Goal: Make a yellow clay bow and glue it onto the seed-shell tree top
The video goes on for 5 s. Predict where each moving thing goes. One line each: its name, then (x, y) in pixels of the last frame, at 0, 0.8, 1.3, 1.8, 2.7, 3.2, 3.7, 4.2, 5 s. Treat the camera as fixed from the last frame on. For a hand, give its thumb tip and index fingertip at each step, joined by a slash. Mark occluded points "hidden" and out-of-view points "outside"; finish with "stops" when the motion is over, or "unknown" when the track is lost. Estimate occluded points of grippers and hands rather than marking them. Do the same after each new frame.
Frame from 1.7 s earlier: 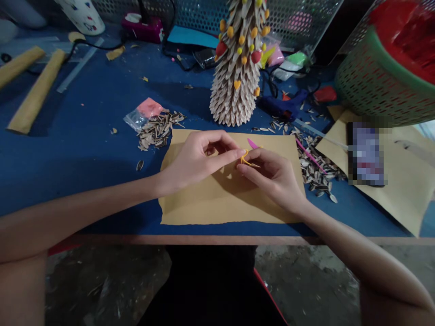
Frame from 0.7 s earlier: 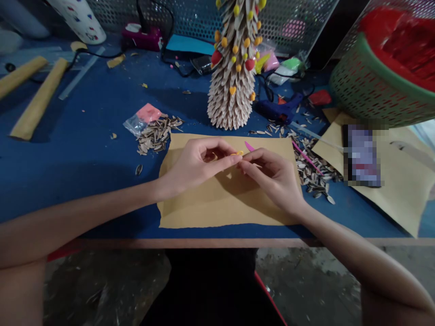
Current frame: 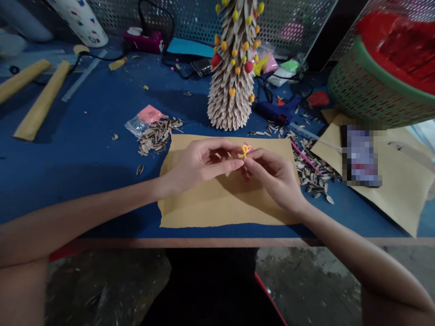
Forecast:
yellow clay bow: (246, 150) (244, 161) (239, 158) (243, 153) (239, 167) (242, 160) (238, 154) (238, 172) (228, 166)
left hand: (247, 162)/(247, 154) (249, 163)/(243, 162) (243, 159)/(239, 164) (247, 161)/(245, 157) (243, 167)/(241, 170) (244, 162)/(238, 165) (242, 156)/(236, 161) (238, 173)/(232, 175) (220, 164)/(216, 169)
right hand: (244, 160)/(242, 167) (252, 161)/(244, 173) (238, 167)/(241, 172) (244, 160)/(245, 164) (243, 163)/(245, 172) (254, 156)/(246, 154) (251, 164)/(241, 153) (284, 137)/(278, 136) (304, 149)/(307, 154)

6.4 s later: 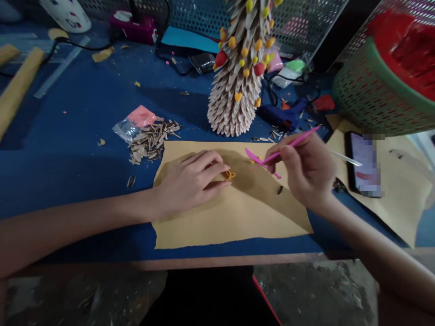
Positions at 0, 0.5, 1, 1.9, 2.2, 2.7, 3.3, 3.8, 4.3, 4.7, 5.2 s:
pink pointed sculpting tool: (285, 149) (259, 155) (254, 160) (221, 162) (219, 158) (239, 160) (239, 159) (238, 158) (240, 161) stops
left hand: (228, 179)/(228, 169) (224, 177)/(226, 172) stops
right hand: (285, 147)/(277, 152) (257, 162)/(255, 161) (248, 167)/(246, 167) (221, 171)/(222, 170) (219, 169)/(220, 166) (234, 168)/(235, 166) (242, 166)/(233, 165) (240, 167)/(234, 168) (245, 166)/(237, 168) (245, 165)/(237, 165) (244, 168)/(234, 165)

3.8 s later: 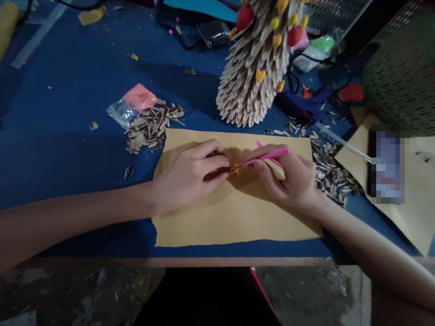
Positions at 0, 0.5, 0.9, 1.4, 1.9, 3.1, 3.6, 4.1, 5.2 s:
pink pointed sculpting tool: (265, 157) (269, 160) (268, 158) (268, 162) (270, 162) (270, 162) (271, 159) (270, 163) (276, 158)
right hand: (253, 163)/(246, 164) (258, 163)/(249, 164) (258, 161)/(250, 161) (257, 165)/(247, 161) (259, 166)/(246, 163) (256, 164)/(243, 163) (259, 160)/(246, 162) (258, 165)/(246, 162) (265, 160)/(256, 156)

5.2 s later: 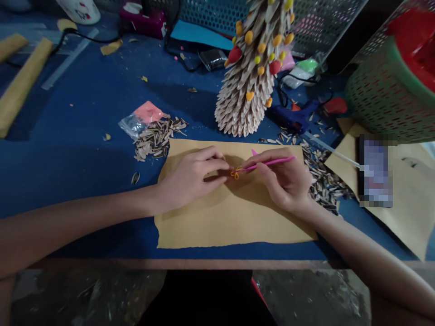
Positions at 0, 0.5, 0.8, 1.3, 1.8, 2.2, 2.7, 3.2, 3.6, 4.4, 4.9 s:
pink pointed sculpting tool: (267, 164) (284, 161) (284, 163) (277, 163) (267, 161) (266, 168) (269, 167) (273, 164) (278, 163) (297, 161) (296, 163)
left hand: (227, 175)/(231, 171) (224, 182)/(233, 174) (225, 183)/(232, 173) (225, 184)/(230, 175) (225, 177)/(230, 172) (232, 175)/(233, 170) (235, 179)/(233, 170) (238, 179)/(235, 168) (238, 177)/(234, 168) (236, 177)/(235, 173) (240, 179)/(236, 179)
right hand: (258, 166)/(250, 162) (272, 159)/(265, 161) (272, 161)/(266, 170) (265, 163)/(257, 159) (263, 164)/(260, 161) (260, 170)/(259, 169) (267, 169)/(266, 167) (269, 166)/(268, 165) (277, 163)/(275, 163) (293, 162)/(290, 163) (292, 165)/(288, 165)

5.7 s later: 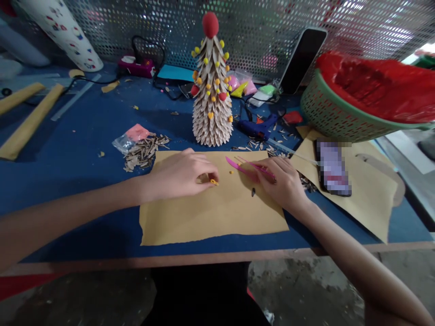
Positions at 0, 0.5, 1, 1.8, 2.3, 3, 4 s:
yellow clay bow: (213, 182) (216, 175) (216, 173) (217, 179) stops
pink pointed sculpting tool: (257, 166) (256, 166) (255, 166) (256, 167) (261, 164) (242, 172) (242, 174)
left hand: (214, 180)/(215, 183) (213, 179)/(223, 177) (211, 169)/(224, 170) (212, 183)/(221, 183) (214, 185)/(217, 181) (213, 192)/(219, 182) (212, 193)/(216, 185)
right hand: (260, 169)/(253, 167) (259, 170)/(252, 167) (261, 170)/(251, 167) (261, 171)/(251, 167) (261, 166)/(254, 163) (241, 175)/(230, 174) (240, 180)/(228, 176)

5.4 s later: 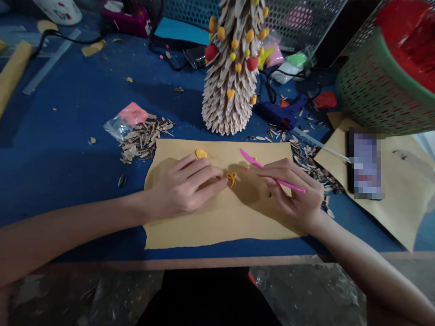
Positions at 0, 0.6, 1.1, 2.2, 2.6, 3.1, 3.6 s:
pink pointed sculpting tool: (277, 181) (280, 158) (276, 162) (273, 170) stops
yellow clay lump: (200, 154) (199, 156) (197, 158) (199, 181) (201, 183) (206, 182) hidden
left hand: (220, 182)/(226, 181) (203, 166)/(205, 155) (199, 158)/(200, 155) (205, 185)/(207, 171) (207, 177)/(211, 185) (209, 185)/(207, 184) (209, 185)/(214, 187)
right hand: (267, 178)/(254, 173) (274, 169)/(270, 159) (272, 169)/(267, 162) (201, 187)/(199, 181) (210, 181)/(206, 180) (208, 187)/(204, 181) (212, 182)/(202, 181)

